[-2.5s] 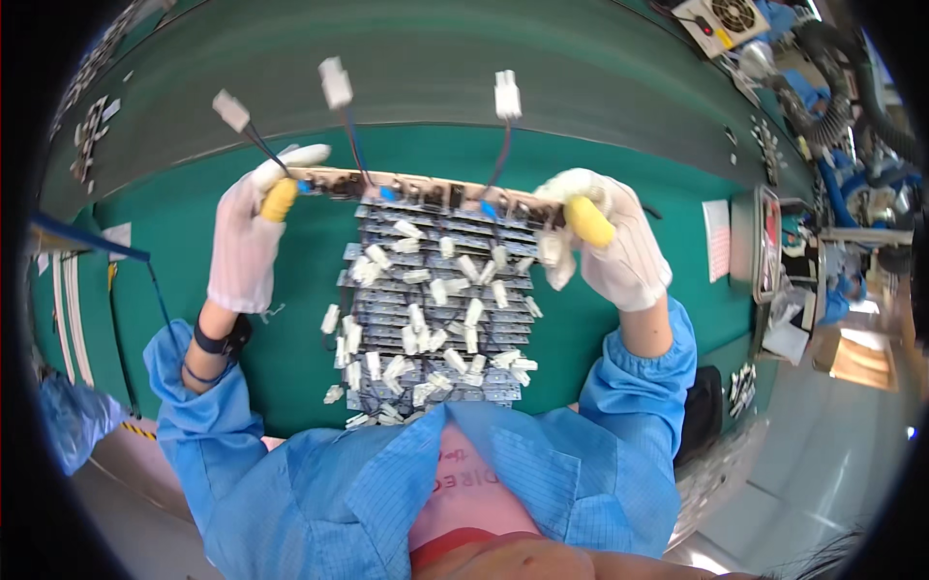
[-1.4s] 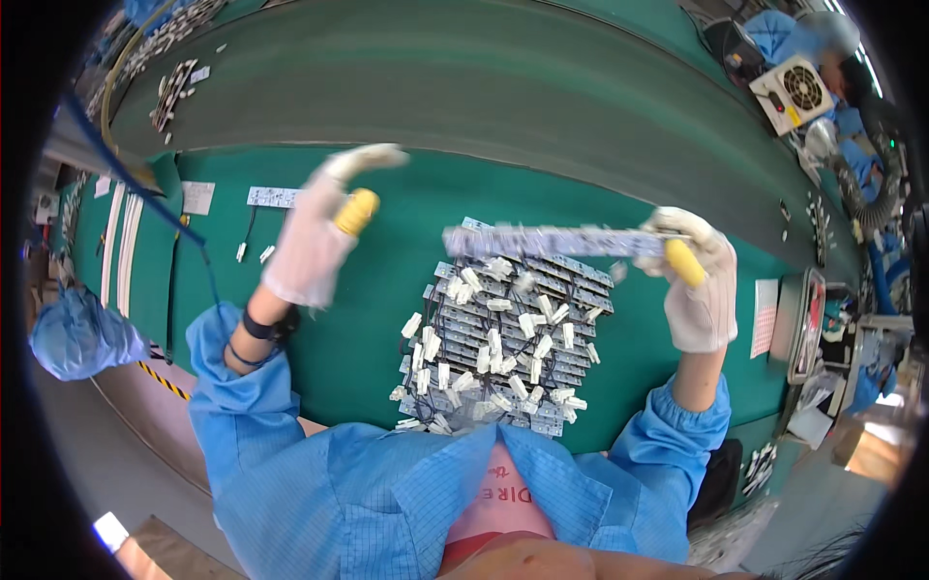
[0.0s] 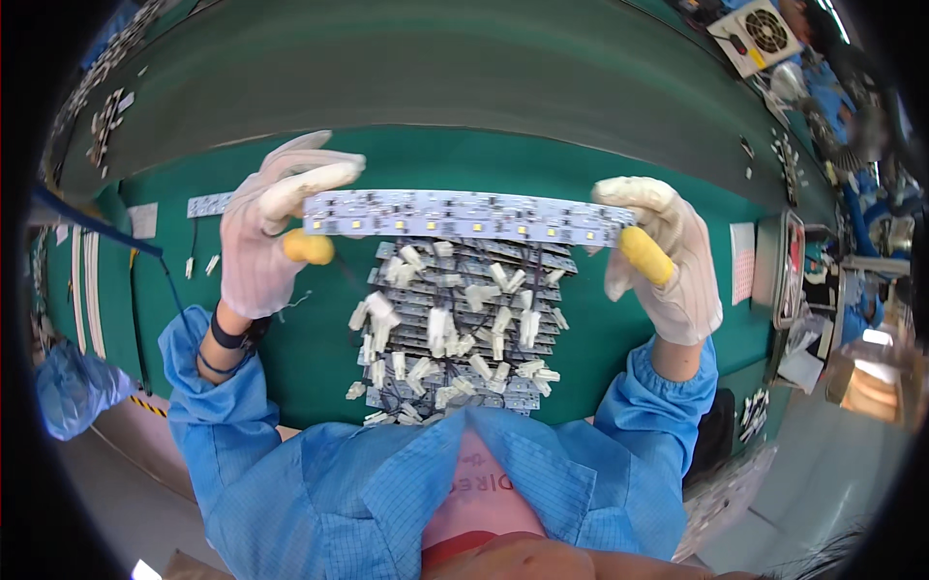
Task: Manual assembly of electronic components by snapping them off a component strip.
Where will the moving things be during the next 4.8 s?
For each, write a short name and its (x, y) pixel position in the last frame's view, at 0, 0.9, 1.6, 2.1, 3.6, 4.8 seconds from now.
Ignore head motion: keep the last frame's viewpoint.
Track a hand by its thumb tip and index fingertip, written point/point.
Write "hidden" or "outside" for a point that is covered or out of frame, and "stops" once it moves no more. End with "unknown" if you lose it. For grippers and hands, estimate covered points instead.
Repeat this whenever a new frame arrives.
long LED circuit strip with wired connectors: (467, 215) (480, 208) (439, 201) (450, 202) (462, 208) (228, 186)
long LED circuit strip with wired connectors: (491, 246) (491, 246) (491, 246) (491, 246) (491, 246) (486, 201)
left hand: (346, 259)/(354, 167) (348, 233)/(346, 155) (348, 202)/(339, 139) (352, 201)/(343, 141) (299, 199)/(321, 154) (261, 162)/(264, 127)
right hand: (627, 234)/(612, 184) (619, 238)/(605, 185) (608, 228)/(595, 186) (623, 222)/(607, 183) (597, 243)/(582, 228) (575, 227)/(564, 205)

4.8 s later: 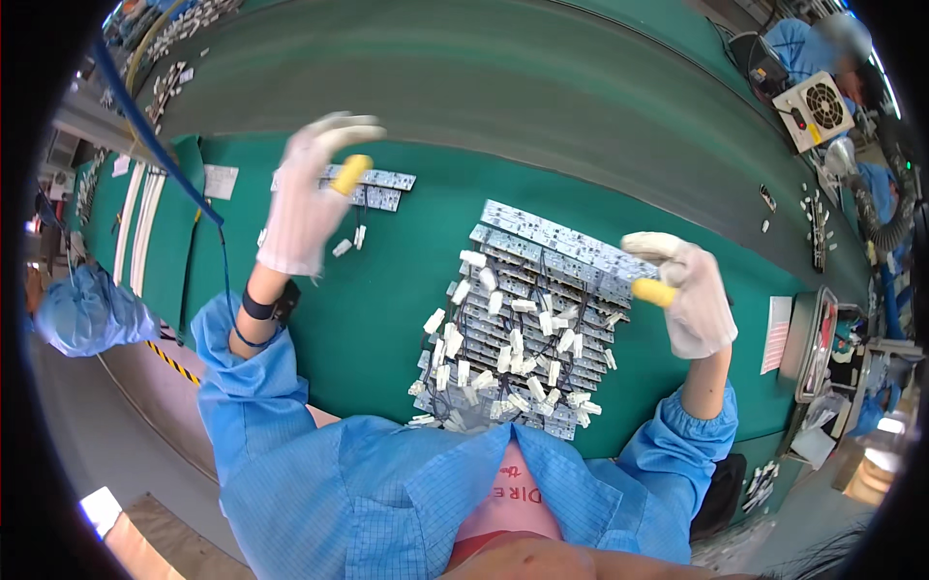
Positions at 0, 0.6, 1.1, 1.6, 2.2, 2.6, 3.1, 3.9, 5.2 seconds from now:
long LED circuit strip with wired connectors: (569, 241) (563, 224) (562, 247) (564, 242) (555, 246) (549, 248) (547, 239) (549, 231) (535, 231)
left hand: (364, 159)/(372, 128) (473, 217)/(456, 138) (483, 284)/(485, 215) (476, 274)/(480, 204) (443, 267)/(462, 185) (430, 224)/(438, 162) (433, 207)/(448, 166) (469, 255)/(472, 186) (433, 180)/(439, 150)
right hand: (639, 276)/(631, 255) (643, 257)/(643, 236) (681, 250)/(676, 209) (714, 296)/(680, 232) (682, 273)/(673, 247) (682, 293)/(665, 248) (680, 293)/(669, 244) (682, 268)/(666, 229) (679, 302)/(647, 238)

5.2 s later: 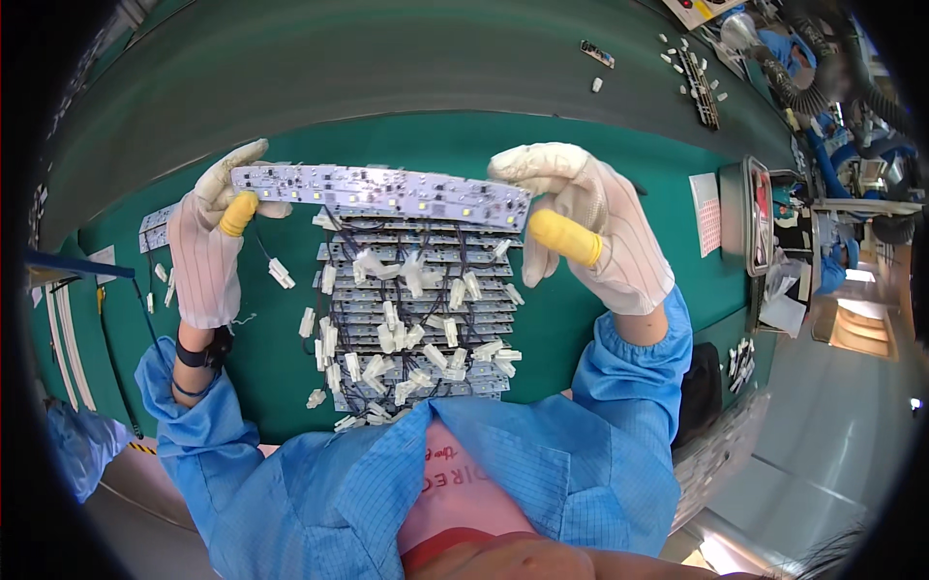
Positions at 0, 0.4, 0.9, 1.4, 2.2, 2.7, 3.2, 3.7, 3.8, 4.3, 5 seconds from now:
long LED circuit strip with wired connectors: (380, 190) (351, 203) (385, 194) (362, 182) (183, 195) stops
short LED circuit board with one connector: (597, 54) (597, 54) (597, 54) (597, 54) (466, 63) (409, 221) (409, 230) (411, 239) (409, 238) (420, 232) (412, 234)
left hand: (255, 181)/(260, 145) (275, 262)/(301, 192) (250, 198)/(273, 159) (262, 184)/(276, 150) (254, 188)/(269, 141) (384, 250)/(377, 201) (390, 278)/(371, 204) (390, 291)/(374, 211) (392, 292)/(375, 217) (394, 285)/(379, 208) (376, 286)/(373, 215)
right hand: (548, 228)/(503, 156) (538, 146)/(518, 124) (535, 216)/(519, 180) (573, 173)/(520, 153) (456, 71)/(450, 40) (427, 252)/(414, 180) (447, 260)/(429, 181) (449, 276)/(433, 191) (448, 277)/(433, 194) (451, 272)/(438, 188) (452, 271)/(435, 195)

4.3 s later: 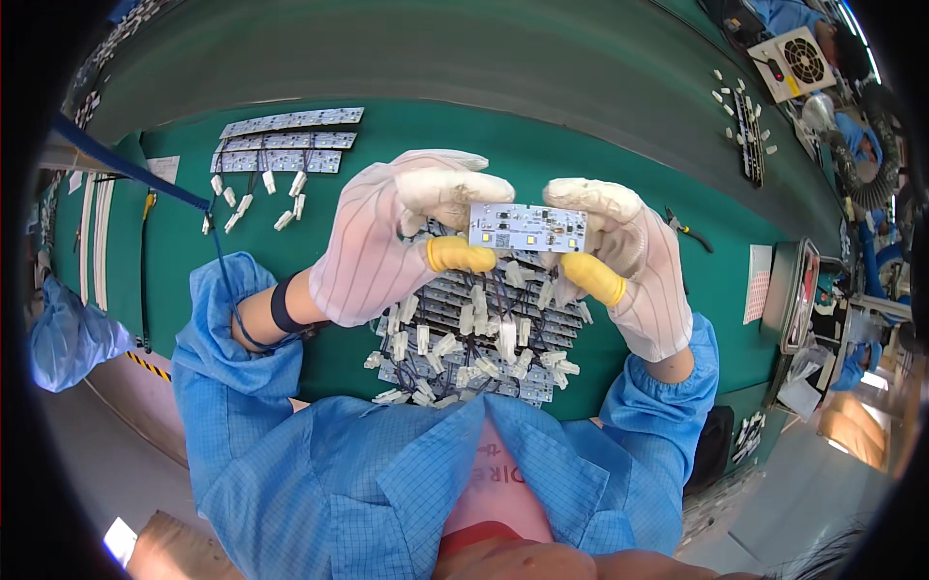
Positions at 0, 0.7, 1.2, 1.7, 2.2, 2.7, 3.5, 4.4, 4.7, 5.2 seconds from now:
short LED circuit board with one connector: (528, 228) (518, 227) (519, 220) (513, 225) (308, 98) (270, 145) stops
long LED circuit strip with wired connectors: hidden hidden hidden hidden (498, 225) (498, 225) (540, 205) (532, 202) (543, 205) (547, 193)
left hand: (489, 270)/(497, 194) (471, 267)/(493, 199) (478, 266)/(490, 190) (436, 236)/(465, 209) (286, 99)/(301, 84) (257, 108)/(256, 80) (437, 259)/(450, 170) (392, 216)/(402, 147) (381, 194)/(391, 132) (382, 156)/(382, 119)
right hand: (554, 271)/(552, 192) (548, 272)/(547, 198) (552, 259)/(551, 186) (595, 226)/(538, 216) (562, 267)/(579, 171) (581, 228)/(569, 211) (647, 209)/(636, 185) (675, 239)/(656, 195) (665, 253)/(647, 203) (674, 261)/(648, 193)

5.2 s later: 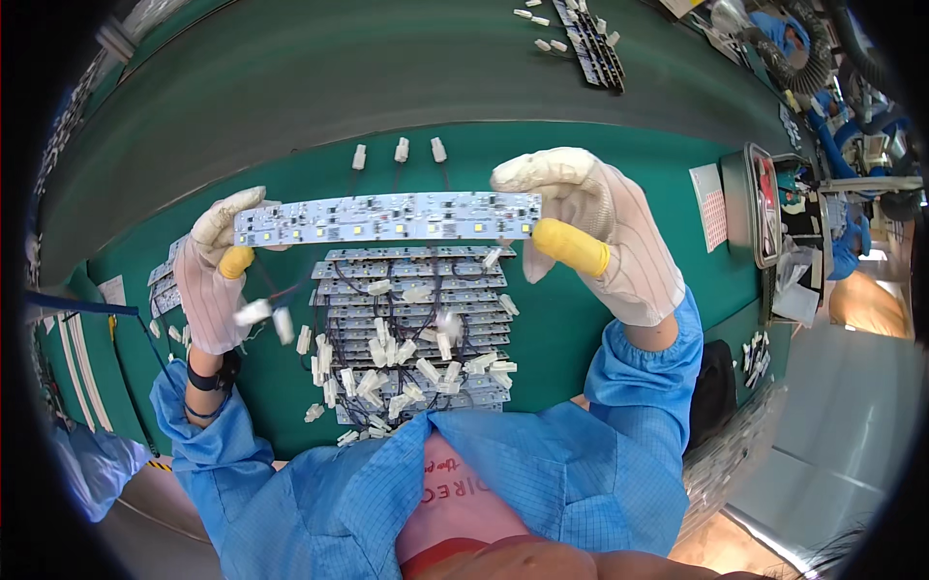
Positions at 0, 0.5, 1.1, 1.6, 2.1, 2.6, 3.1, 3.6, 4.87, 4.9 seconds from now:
long LED circuit strip with wired connectors: (385, 217) (350, 226) (354, 220) (355, 215) (346, 217) (301, 232) (171, 237) stops
long LED circuit strip with wired connectors: (421, 254) (421, 254) (421, 254) (421, 254) (421, 254) (421, 254) (420, 192) (385, 245) (404, 230) (403, 228)
left hand: (254, 232)/(253, 192) (288, 291)/(265, 218) (255, 220)/(252, 174) (244, 218)/(263, 211) (210, 226)/(252, 208) (224, 209)/(258, 185) (181, 205)/(166, 169) (222, 234)/(241, 150) (312, 292)/(298, 223) (312, 297)/(297, 224)
right hand: (542, 241)/(505, 170) (535, 191)/(514, 155) (516, 244)/(485, 185) (525, 184)/(511, 185) (542, 184)/(500, 215) (475, 224)/(465, 164) (506, 173)/(493, 151) (521, 214)/(508, 196) (526, 177)/(513, 159) (531, 172)/(514, 155)

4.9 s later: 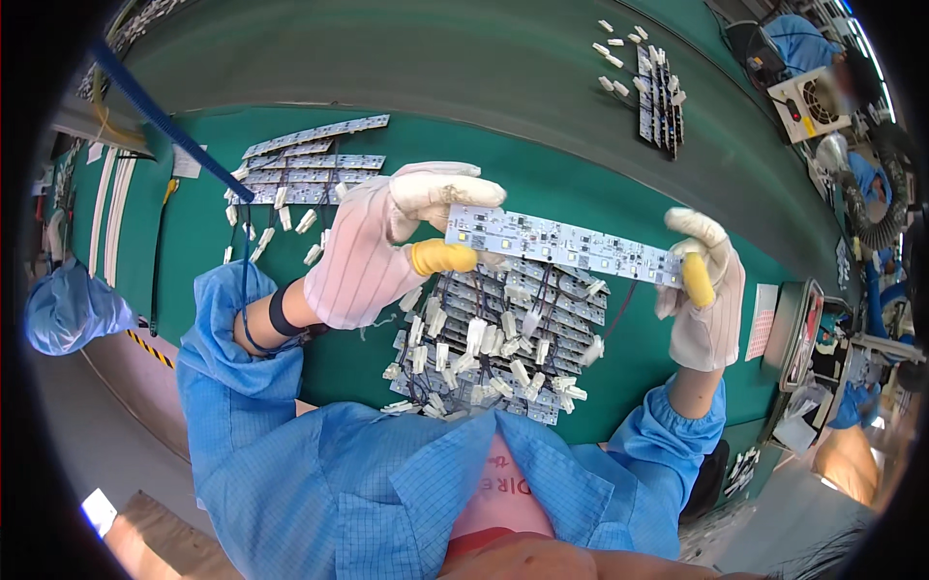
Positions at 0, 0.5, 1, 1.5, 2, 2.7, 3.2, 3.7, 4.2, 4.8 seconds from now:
long LED circuit strip with wired connectors: (569, 244) (570, 228) (562, 222) (564, 224) (552, 220) (557, 216) (550, 206) (558, 213) (536, 223) (550, 217)
left hand: (471, 267)/(483, 195) (464, 262)/(472, 187) (439, 239)/(454, 160) (436, 214)/(450, 143) (428, 161)/(433, 131) (444, 222)/(453, 146) (425, 173)/(433, 127) (455, 225)/(473, 153) (425, 157)/(432, 125) (449, 253)/(482, 159)
right hand: (684, 246)/(662, 223) (709, 273)/(682, 215) (718, 296)/(678, 225) (718, 310)/(679, 232) (697, 312)/(669, 242) (691, 272)/(673, 222) (676, 282)/(663, 230) (684, 254)/(669, 217) (677, 334)/(648, 250) (671, 239)/(649, 208)

